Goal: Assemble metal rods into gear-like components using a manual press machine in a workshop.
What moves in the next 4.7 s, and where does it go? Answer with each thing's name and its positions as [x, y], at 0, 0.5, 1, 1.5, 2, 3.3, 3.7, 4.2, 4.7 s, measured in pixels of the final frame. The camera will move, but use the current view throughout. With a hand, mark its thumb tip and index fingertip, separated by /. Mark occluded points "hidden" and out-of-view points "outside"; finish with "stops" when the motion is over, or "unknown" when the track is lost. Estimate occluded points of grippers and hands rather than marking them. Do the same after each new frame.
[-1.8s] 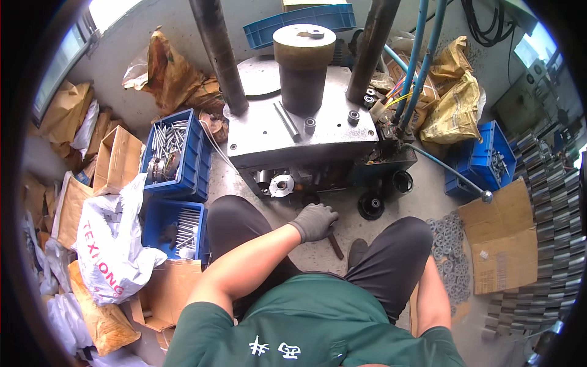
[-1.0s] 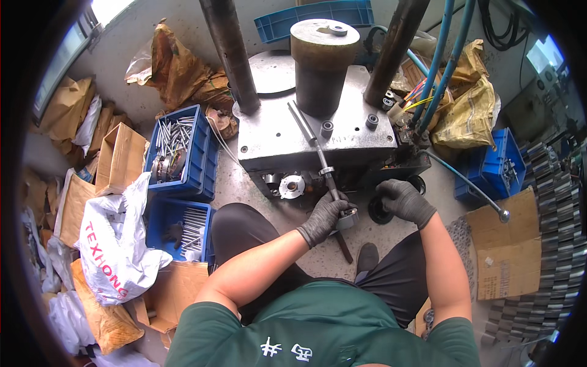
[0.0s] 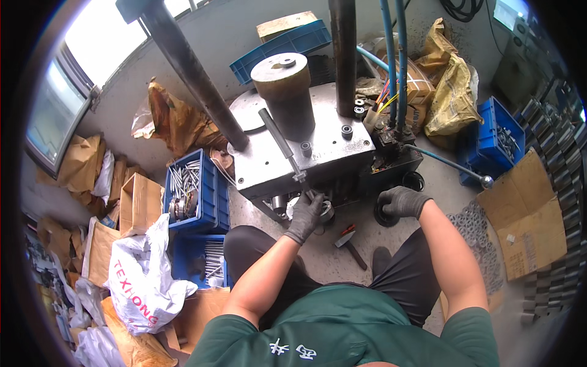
steel shaft with cylindrical rotor: [317, 206] [290, 163] [258, 63] [277, 59] [276, 58] [271, 53] [274, 57] [282, 58] [281, 56]
long steel sleeve tube: [275, 133] [240, 106] [239, 8] [248, 4] [258, 2] [244, 15] [249, 14] [267, 10] [269, 13]
blue press lever with ball knob: [447, 162] [447, 162] [447, 162] [447, 162] [447, 162] [437, 179] [434, 176] stops
left hand: [322, 195]/[322, 196] [300, 152]/[300, 149] [268, 47]/[265, 50] [285, 49]/[283, 50] [286, 52]/[281, 51] [265, 33]/[268, 33] [269, 33]/[266, 35] [284, 45]/[272, 33] [285, 44]/[272, 34]
right hand: [387, 209]/[380, 204] [380, 209]/[374, 203] [375, 205]/[369, 198] [374, 225]/[369, 219] [419, 193]/[413, 177] [440, 216]/[444, 211] [443, 215]/[447, 207] [448, 213]/[450, 206] [455, 212]/[452, 201]

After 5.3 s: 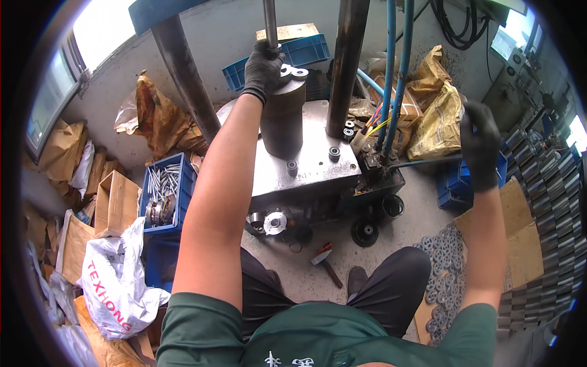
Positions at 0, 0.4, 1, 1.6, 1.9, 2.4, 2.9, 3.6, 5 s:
blue press lever with ball knob: [431, 161] [421, 192] [418, 198] [418, 206] [418, 199] [432, 177] [426, 144] [432, 149] [442, 197]
left hand: [282, 54]/[273, 46] [274, 49]/[276, 45] [271, 45]/[278, 47] [266, 52]/[278, 48] [267, 53]/[279, 51] [266, 54]/[277, 52] [267, 50]/[276, 48] [269, 85]/[267, 76] [326, 216]/[328, 199]
right hand: [469, 115]/[467, 108] [446, 210]/[443, 203] [438, 230]/[435, 223] [433, 248]/[431, 245] [440, 234]/[436, 226] [469, 159]/[468, 152] [451, 88]/[450, 82] [445, 91]/[454, 96] [328, 237]/[331, 221]

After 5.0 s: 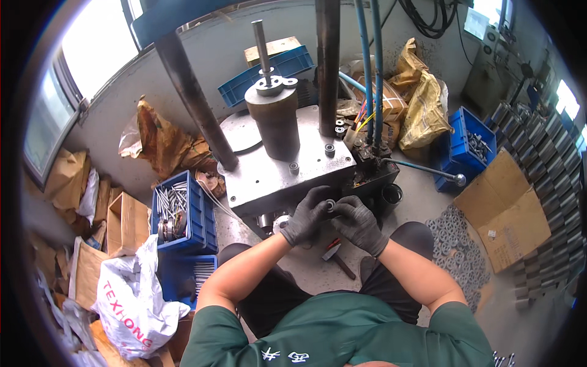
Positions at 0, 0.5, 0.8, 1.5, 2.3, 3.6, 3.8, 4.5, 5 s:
steel shaft with cylindrical rotor: [269, 85] [269, 85] [268, 81] [269, 86] [265, 74] [269, 65] [269, 66] [281, 61] [280, 57]
long steel sleeve tube: [261, 46] [261, 46] [261, 45] [261, 48] [216, 81] [231, 39] [230, 39] [267, 18] [273, 15]
blue press lever with ball knob: [422, 168] [422, 168] [422, 168] [422, 168] [422, 168] [417, 150] [415, 127] [419, 128] [415, 159]
small metal bearing ring: [329, 206] [337, 216] [341, 221] [316, 153] [287, 80] [285, 88] [287, 87] [289, 87] [284, 87]
left hand: [330, 204]/[329, 190] [285, 120]/[281, 111] [279, 63]/[267, 68] [276, 76]/[267, 69] [261, 66]/[245, 62] [266, 56]/[260, 55] [263, 57]/[258, 57] [285, 51]/[276, 48] [288, 50]/[278, 43]
right hand: [334, 222]/[335, 207] [335, 222]/[343, 213] [338, 227]/[344, 221] [299, 91]/[300, 86] [283, 90]/[288, 77] [433, 140]/[433, 134] [424, 91]/[422, 86] [413, 91]/[419, 91] [434, 168]/[431, 152]

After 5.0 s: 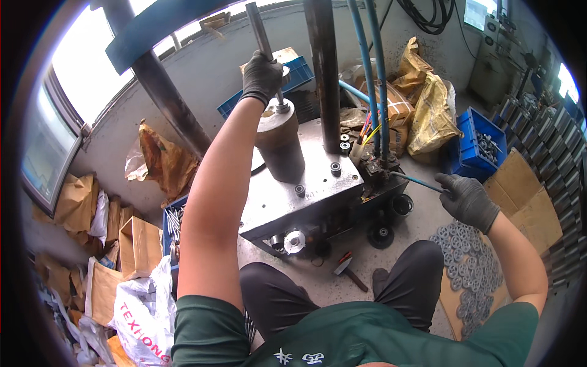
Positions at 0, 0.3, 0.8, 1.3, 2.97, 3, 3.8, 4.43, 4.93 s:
blue press lever with ball knob: [423, 183] [414, 182] [416, 185] [422, 197] [417, 182] [415, 181] [421, 192] stops
right hand: [443, 188]/[440, 171] [438, 203]/[427, 190] [444, 209]/[435, 202] [443, 236]/[440, 232] [447, 200]/[436, 191] [446, 200]/[435, 191] [445, 225]/[439, 219] [445, 232]/[441, 227] [445, 229]/[440, 222]

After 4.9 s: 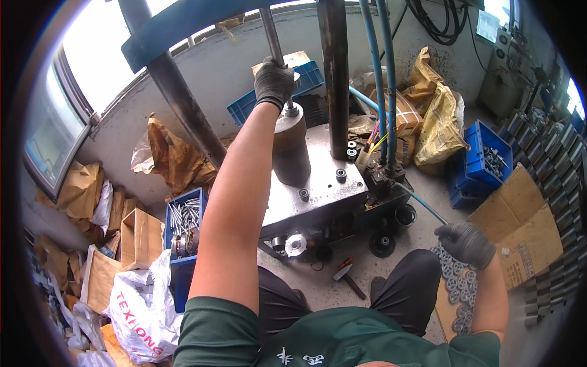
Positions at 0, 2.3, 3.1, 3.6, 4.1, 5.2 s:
steel shaft with cylindrical rotor: [285, 80] hidden [320, 207] [348, 254] [363, 270] [531, 342]
long steel sleeve tube: [271, 35] hidden hidden [327, 183] stops
blue press lever with ball knob: [424, 205] [427, 168] [433, 187] [433, 193] stops
small metal bearing ring: [291, 112] hidden [325, 226] [346, 278] hidden [542, 323]
right hand: [445, 242]/[440, 234] [434, 126]/[434, 124] [475, 165]/[475, 164] [375, 248]/[373, 247] [377, 258]/[359, 269] [524, 345]/[537, 333]

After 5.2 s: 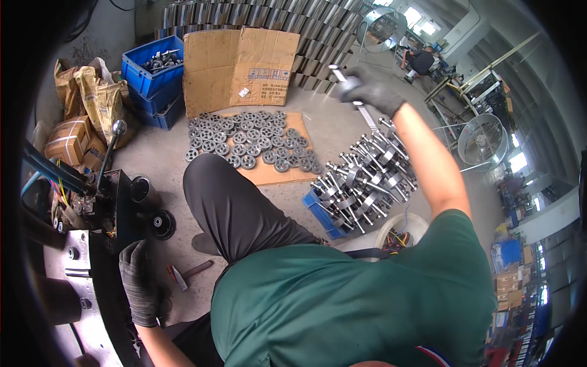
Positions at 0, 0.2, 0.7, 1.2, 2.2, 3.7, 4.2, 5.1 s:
steel shaft with cylindrical rotor: [349, 90] [402, 107] hidden hidden hidden hidden hidden hidden
small metal bearing ring: [337, 72] [385, 94] hidden hidden hidden hidden hidden hidden
left hand: [146, 262]/[143, 243] [153, 267]/[151, 247] [158, 277]/[152, 257] [168, 274]/[159, 256] outside [283, 359]/outside outside outside
right hand: [344, 99]/[345, 81] [396, 115]/[393, 101] [384, 121]/[386, 125] [314, 166]/[315, 160] [168, 131]/[167, 130] [134, 203]/[134, 208] [139, 190]/[138, 194] [141, 200]/[142, 200]

